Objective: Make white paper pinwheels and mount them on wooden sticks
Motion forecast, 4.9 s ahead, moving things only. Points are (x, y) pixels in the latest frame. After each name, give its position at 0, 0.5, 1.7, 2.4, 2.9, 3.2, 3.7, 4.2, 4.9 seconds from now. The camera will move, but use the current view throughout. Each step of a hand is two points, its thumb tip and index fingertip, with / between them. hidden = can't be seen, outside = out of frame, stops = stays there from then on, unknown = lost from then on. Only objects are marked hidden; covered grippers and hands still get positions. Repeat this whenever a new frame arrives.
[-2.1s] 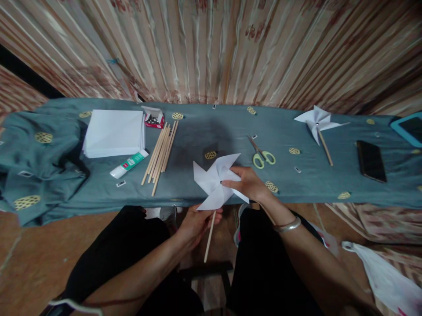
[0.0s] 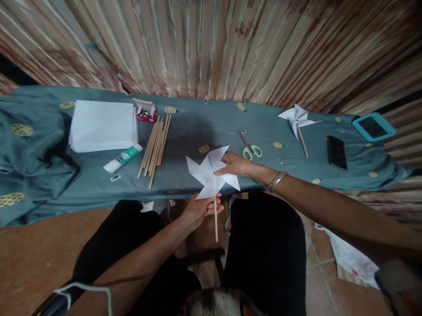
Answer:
white paper pinwheel on a wooden stick: (213, 175) (214, 176) (212, 176) (212, 175) (212, 175) (213, 174) (215, 173) (218, 161) (222, 153)
left hand: (218, 194)/(220, 196) (219, 194)/(220, 196) (221, 192)/(220, 196) (221, 193)/(220, 196) (218, 192)/(220, 195) (218, 192)/(221, 194) (217, 193)/(222, 193) (223, 179)/(223, 182) (228, 171)/(226, 175)
right hand: (216, 174)/(215, 171) (215, 174)/(215, 172) (214, 174)/(216, 171) (214, 174)/(219, 173) (214, 175)/(217, 172) (214, 173)/(214, 170) (212, 168)/(215, 167) (225, 152)/(223, 157) (234, 146)/(228, 148)

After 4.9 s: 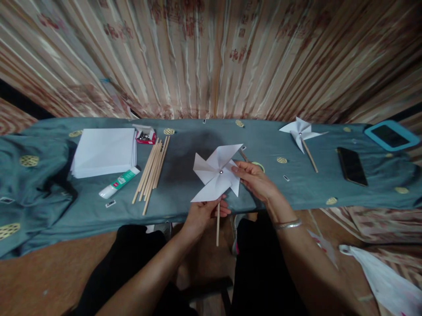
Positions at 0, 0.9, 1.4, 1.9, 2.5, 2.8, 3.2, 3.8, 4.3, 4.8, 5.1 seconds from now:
white paper pinwheel on a wooden stick: (220, 176) (207, 152) (213, 164) (213, 161) (224, 150) (222, 149) (224, 148) (222, 148) (225, 149) (220, 150) (226, 151)
left hand: (226, 195)/(225, 198) (208, 176)/(206, 180) (216, 182)/(214, 174) (212, 179)/(212, 174) (218, 183)/(217, 182) (217, 181)/(216, 177) (218, 182)/(217, 177) (215, 181)/(215, 176) (217, 182)/(219, 178) (216, 182)/(214, 177) (218, 184)/(217, 179)
right hand: (231, 169)/(226, 169) (202, 200)/(203, 199) (213, 186)/(209, 189) (241, 163)/(236, 157) (238, 163)/(233, 147) (233, 173)/(224, 165) (233, 163)/(233, 163) (226, 176)/(224, 179) (226, 179)/(224, 185) (256, 155)/(250, 158) (242, 157)/(241, 151)

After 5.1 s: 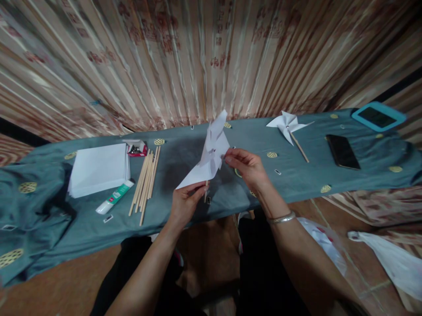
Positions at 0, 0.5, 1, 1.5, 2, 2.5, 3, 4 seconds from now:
white paper pinwheel on a wooden stick: (211, 155) (207, 155) (210, 153) (203, 155) (197, 157) (192, 152) (190, 152) (221, 114)
left hand: (208, 187)/(207, 182) (206, 187)/(208, 183) (210, 188)/(210, 187) (207, 188)/(206, 184) (206, 187)/(205, 183) (208, 187)/(206, 181) (205, 187)/(205, 181) (204, 182)/(201, 173)
right hand: (225, 159)/(226, 154) (212, 175)/(211, 180) (238, 151)/(236, 148) (223, 158)/(226, 164) (210, 179)/(209, 182) (218, 176)/(216, 178) (203, 197)/(208, 200) (233, 171)/(239, 172)

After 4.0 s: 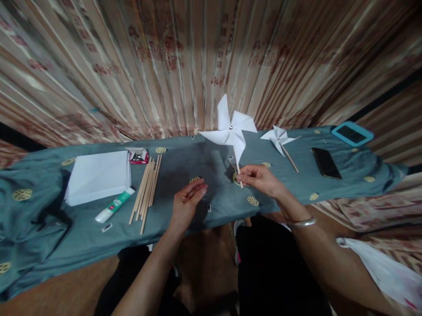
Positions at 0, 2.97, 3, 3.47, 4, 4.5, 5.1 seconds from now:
white paper pinwheel on a wooden stick: (231, 132) (272, 141) stops
square white paper sheet: (99, 176) (99, 176) (99, 176) (99, 176) (100, 181) (95, 180) (94, 155)
right hand: (234, 179)/(239, 181) (112, 254)/(115, 251) (112, 254)/(115, 251) (115, 195)/(115, 186) (118, 195)/(118, 186) (112, 188)/(120, 188) (116, 159)/(127, 161)

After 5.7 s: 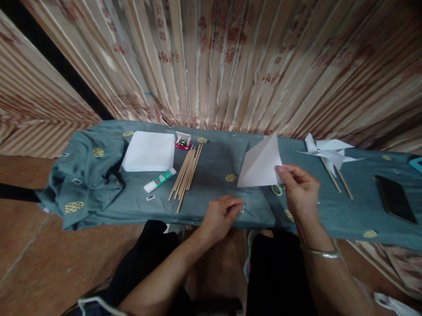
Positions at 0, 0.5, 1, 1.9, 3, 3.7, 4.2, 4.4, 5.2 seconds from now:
square white paper sheet: (261, 164) (232, 193) (237, 193) (233, 187) stops
left hand: (240, 206)/(246, 205) (210, 189)/(197, 160) (221, 203)/(229, 201) (222, 199)/(220, 182) (241, 215)/(240, 193) (241, 214)/(240, 193) (241, 213)/(240, 191) (241, 214)/(236, 189) (243, 217)/(235, 192)
right hand: (276, 168)/(277, 169) (258, 198)/(249, 198) (251, 209)/(245, 202) (245, 191)/(242, 192) (242, 183)/(242, 187) (242, 183)/(241, 187) (242, 182)/(241, 186) (242, 182)/(242, 185) (238, 195)/(242, 180)

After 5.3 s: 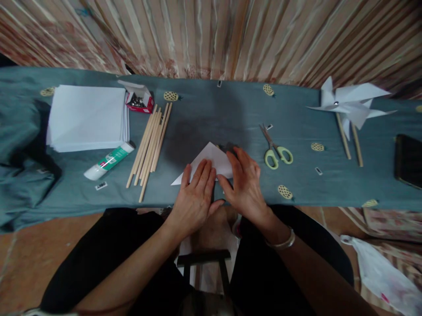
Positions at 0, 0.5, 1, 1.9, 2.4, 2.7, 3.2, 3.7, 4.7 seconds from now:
square white paper sheet: (208, 166) (211, 166) (212, 167) (209, 172) (215, 177) (220, 172) (206, 156) (204, 143) (218, 176)
left hand: (225, 200)/(216, 171) (199, 202)/(196, 176) (180, 210)/(175, 183) (193, 194)/(192, 173) (196, 186)/(196, 168) (207, 188)/(209, 180) (200, 178)/(196, 154) (204, 171)/(192, 141) (193, 184)/(200, 179)
right hand: (221, 175)/(226, 154) (246, 175)/(248, 157) (257, 178)/(247, 156) (237, 178)/(236, 177) (239, 174)/(239, 174) (243, 170)/(248, 166) (280, 152)/(278, 138) (274, 160)/(285, 129) (241, 193)/(226, 187)

